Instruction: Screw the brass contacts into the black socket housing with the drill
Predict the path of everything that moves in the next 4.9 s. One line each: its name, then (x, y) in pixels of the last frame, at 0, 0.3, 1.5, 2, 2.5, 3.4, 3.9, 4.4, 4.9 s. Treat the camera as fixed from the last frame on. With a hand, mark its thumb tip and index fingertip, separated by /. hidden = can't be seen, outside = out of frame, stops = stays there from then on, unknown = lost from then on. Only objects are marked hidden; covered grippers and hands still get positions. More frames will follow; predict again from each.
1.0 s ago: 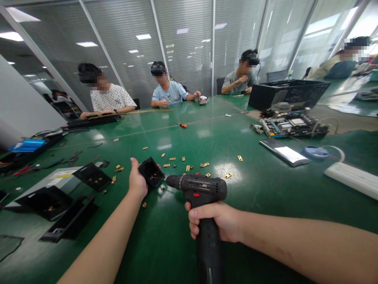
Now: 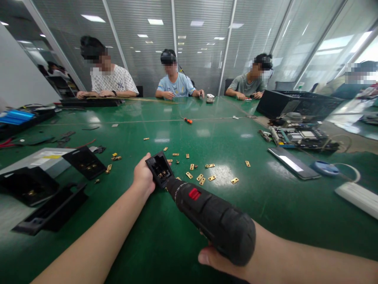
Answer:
black cordless drill: (210, 218) (212, 223) (173, 232) (182, 228) (180, 228) (176, 229) (179, 229) (183, 228) (179, 228)
left hand: (151, 153)/(161, 157) (152, 153)/(163, 157) (148, 147)/(152, 154) (146, 146)/(151, 157) (147, 144)/(155, 155) (155, 152)/(160, 155) stops
right hand: (197, 266)/(214, 255) (196, 265)/(195, 247) outside/(160, 261) outside/(160, 254) unknown

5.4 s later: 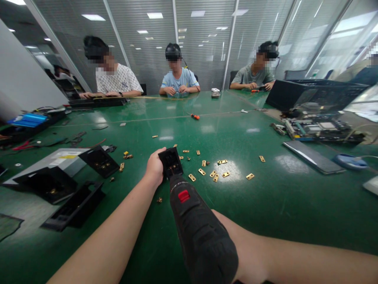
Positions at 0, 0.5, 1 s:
right hand: outside/(187, 252) outside/(193, 258) outside/(181, 261)

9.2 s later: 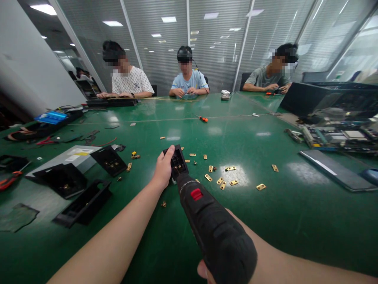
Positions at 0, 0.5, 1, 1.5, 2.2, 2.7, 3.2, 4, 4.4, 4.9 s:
black cordless drill: (214, 222) (205, 226) (211, 224) (209, 226) (209, 226) (208, 226) (205, 221) (207, 223) stops
right hand: outside/(186, 220) (198, 200)/(205, 222) (199, 200)/(203, 232) (189, 237)/(187, 234) (198, 224)/(193, 224) (197, 220)/(193, 231) (195, 225)/(190, 217) (189, 259)/(182, 211) (191, 237)/(183, 211) (192, 230)/(186, 217)

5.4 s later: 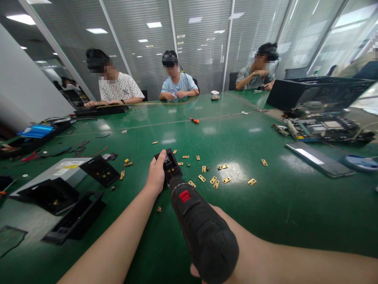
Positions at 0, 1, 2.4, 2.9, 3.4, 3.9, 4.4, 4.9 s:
right hand: (181, 281)/(180, 220) outside/(182, 221) outside/(182, 220) outside/(181, 220) outside/(182, 220) outside/(180, 221) (178, 275)/(178, 222) (187, 231)/(185, 226)

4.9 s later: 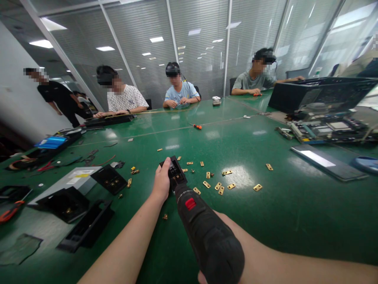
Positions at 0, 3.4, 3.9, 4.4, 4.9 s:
right hand: (194, 238)/(192, 233) (191, 230)/(188, 229) (186, 247)/(183, 236) (188, 253)/(190, 257) (186, 251)/(196, 259)

